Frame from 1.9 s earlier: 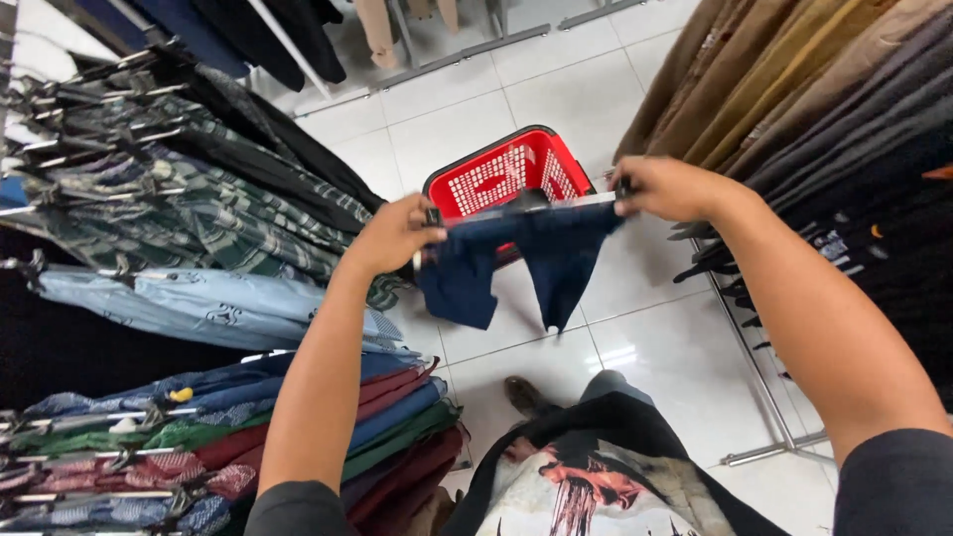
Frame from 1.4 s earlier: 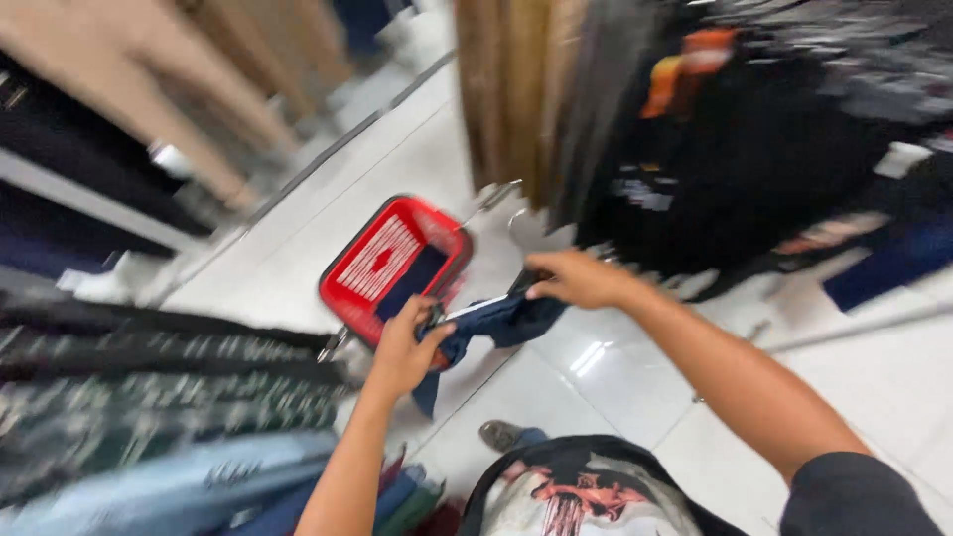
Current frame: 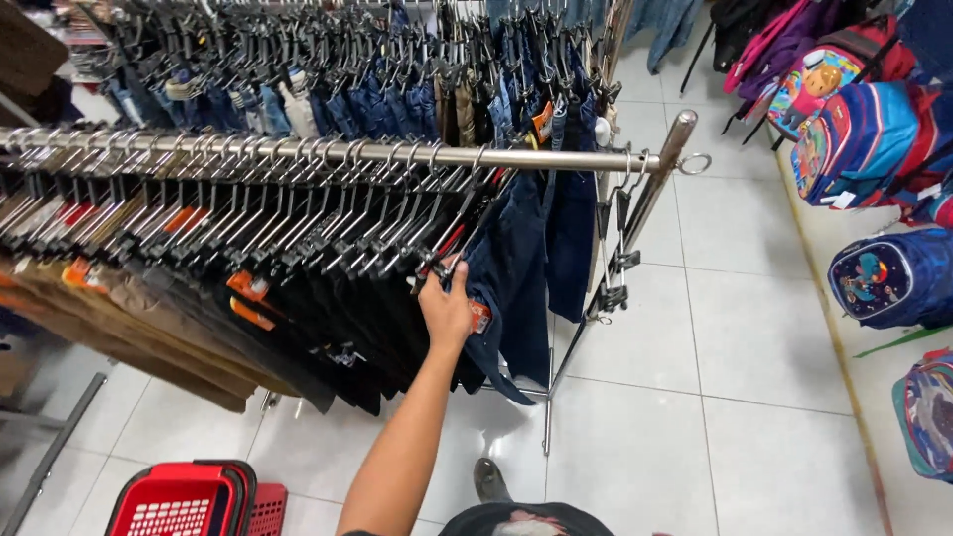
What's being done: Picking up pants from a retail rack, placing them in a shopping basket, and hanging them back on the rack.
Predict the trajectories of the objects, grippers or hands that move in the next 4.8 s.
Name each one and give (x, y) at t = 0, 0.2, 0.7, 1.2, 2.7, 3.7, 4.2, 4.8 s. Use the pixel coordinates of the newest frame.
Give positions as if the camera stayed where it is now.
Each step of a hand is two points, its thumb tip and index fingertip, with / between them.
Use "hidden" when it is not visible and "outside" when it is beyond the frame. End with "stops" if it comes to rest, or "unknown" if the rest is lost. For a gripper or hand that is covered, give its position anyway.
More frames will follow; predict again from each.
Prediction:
navy pants with orange tag on clip hanger: (506, 275) (502, 265) (513, 265) (539, 256) (497, 346) (495, 323) (501, 332) (516, 335)
left hand: (464, 263)/(460, 256) (467, 275)/(467, 267) (474, 256)/(476, 247) (515, 269)/(500, 256) (445, 394)/(452, 393) (452, 415)/(448, 415) (495, 450)/(513, 469) (488, 425)/(492, 432)

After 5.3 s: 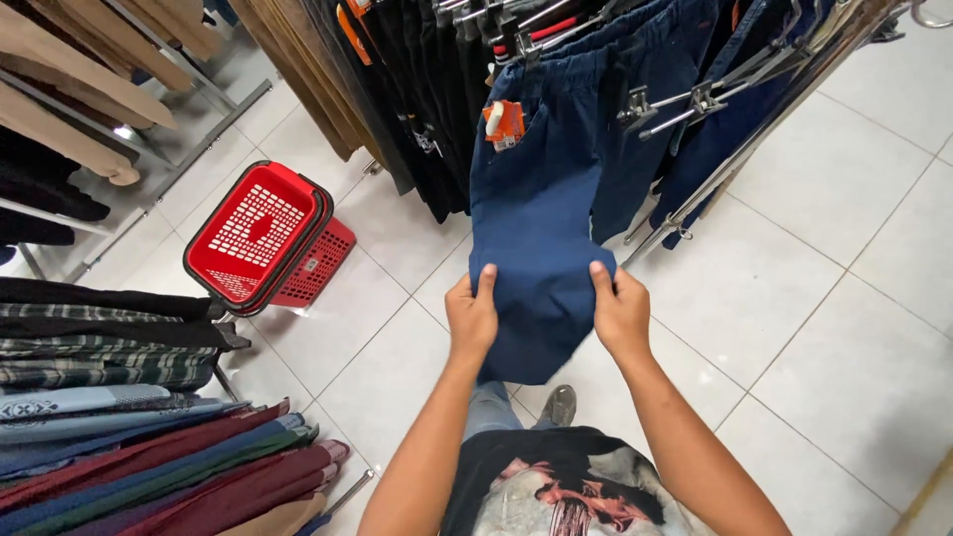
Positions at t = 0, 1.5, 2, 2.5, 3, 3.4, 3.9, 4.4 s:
navy pants with orange tag on clip hanger: (563, 171) (562, 172) (552, 166) (563, 180) (549, 170) (542, 154) (537, 171) (533, 212)
left hand: (489, 269)/(493, 299) (490, 293)/(501, 311) (492, 267)/(500, 288) (503, 328)/(505, 332) (461, 241)/(477, 255) (433, 222)/(450, 232) (395, 290)/(389, 295) (387, 324)/(378, 327)
right hand: (600, 263)/(597, 296) (591, 284)/(583, 311) (599, 263)/(583, 286) (572, 323)/(568, 303) (595, 239)/(584, 264) (571, 219)/(568, 244) (558, 233)/(565, 217) (542, 236)/(566, 209)

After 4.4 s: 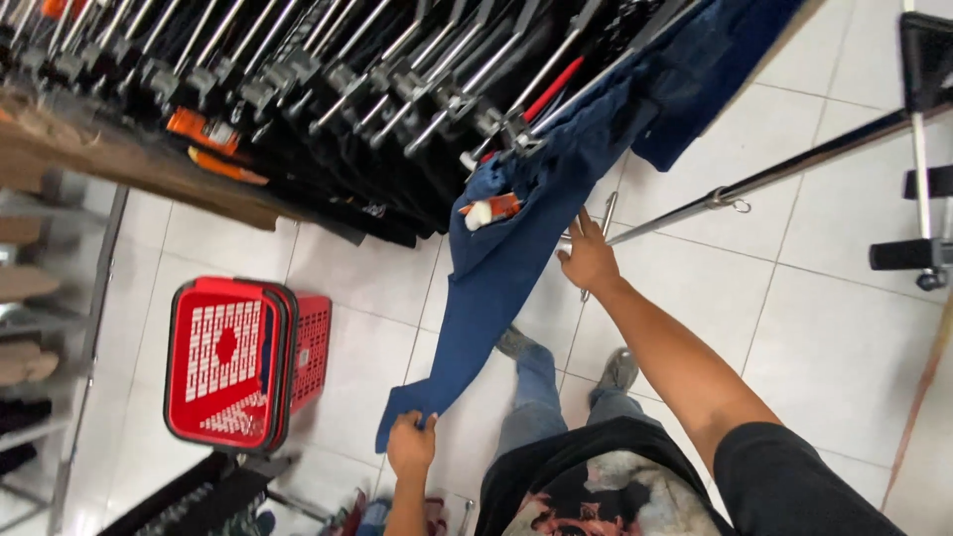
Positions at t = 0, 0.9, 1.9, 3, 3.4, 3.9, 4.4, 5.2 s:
navy pants with orange tag on clip hanger: (529, 223) (568, 209) (607, 219) (621, 221) (652, 259) (632, 258) (623, 249) (628, 263)
left hand: (434, 415)/(425, 420) (611, 320)/(594, 297) (591, 303)/(599, 306) (617, 323)/(621, 322) (635, 408)/(634, 393) (623, 375)/(627, 400) (595, 351)/(606, 341) (619, 386)/(625, 415)
right hand: (556, 251)/(568, 208) (563, 396)/(566, 347) (736, 295)/(722, 326) (735, 318)/(718, 344) (791, 416)/(738, 360) (731, 363)/(719, 382) (757, 368)/(737, 372) (730, 385)/(719, 423)

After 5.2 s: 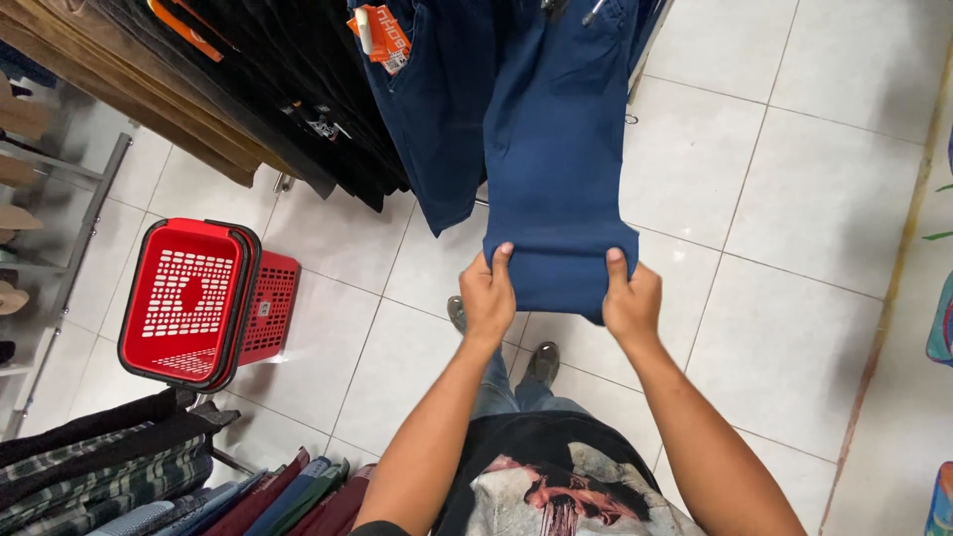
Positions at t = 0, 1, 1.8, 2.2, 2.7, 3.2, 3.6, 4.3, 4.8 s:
navy pants with orange tag on clip hanger: (506, 119) (515, 111) (514, 106) (122, 164) stops
blue pants with yellow tag: hidden hidden hidden hidden hidden (234, 327) (234, 327) (234, 327) (264, 328)
left hand: (507, 245)/(514, 277) (521, 260)/(525, 298) (517, 313)/(512, 307) (484, 335)/(464, 319) (405, 441)/(395, 440) (356, 373)/(353, 362) (338, 414)/(351, 407) (267, 381)/(270, 390) (280, 396)/(283, 385)
right hand: (609, 256)/(604, 299) (602, 270)/(602, 306) (570, 302)/(597, 284) (577, 347)/(588, 341) (602, 366)/(612, 365) (455, 267)/(461, 263) (364, 297)/(373, 294) (236, 308)/(246, 305) (255, 323)/(243, 318)

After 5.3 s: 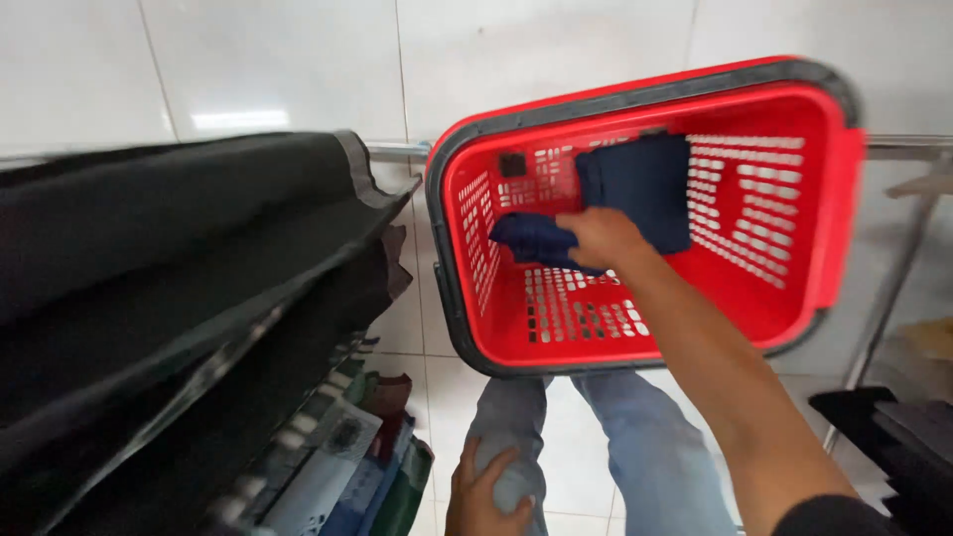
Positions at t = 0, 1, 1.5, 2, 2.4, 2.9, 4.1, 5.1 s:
blue pants with yellow tag: (543, 241) hidden outside hidden hidden hidden hidden outside

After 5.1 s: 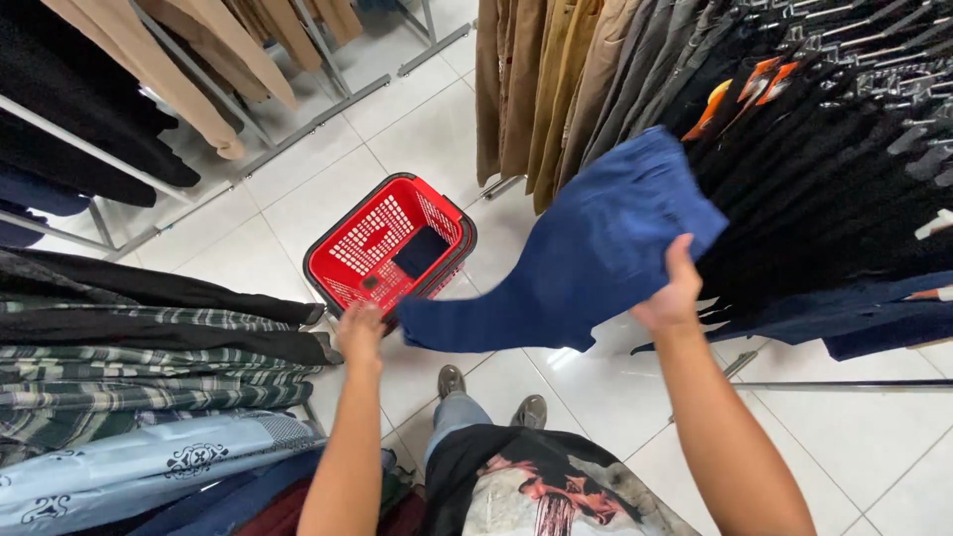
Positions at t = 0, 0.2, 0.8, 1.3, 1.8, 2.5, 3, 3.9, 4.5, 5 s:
blue pants with yellow tag: (588, 261) (546, 271) (528, 271) (519, 266) (472, 292) (444, 295) (429, 307) (415, 303) (383, 259) (390, 267)
left hand: (375, 305)/(355, 298) (452, 295)/(429, 252) (534, 281)/(493, 271) (501, 286)/(474, 239) (363, 300)/(358, 275) (318, 328)/(310, 327) (283, 321)/(272, 331) (326, 326)/(322, 338) (298, 247)/(289, 241) (433, 328)/(425, 339)
right hand: (685, 238)/(642, 212) (580, 268)/(563, 262) (525, 293)/(565, 236) (542, 276)/(525, 257) (567, 229)/(573, 224) (537, 259)/(559, 236) (518, 233)/(516, 216) (452, 234)/(450, 226) (367, 192)/(352, 173) (524, 350)/(540, 353)

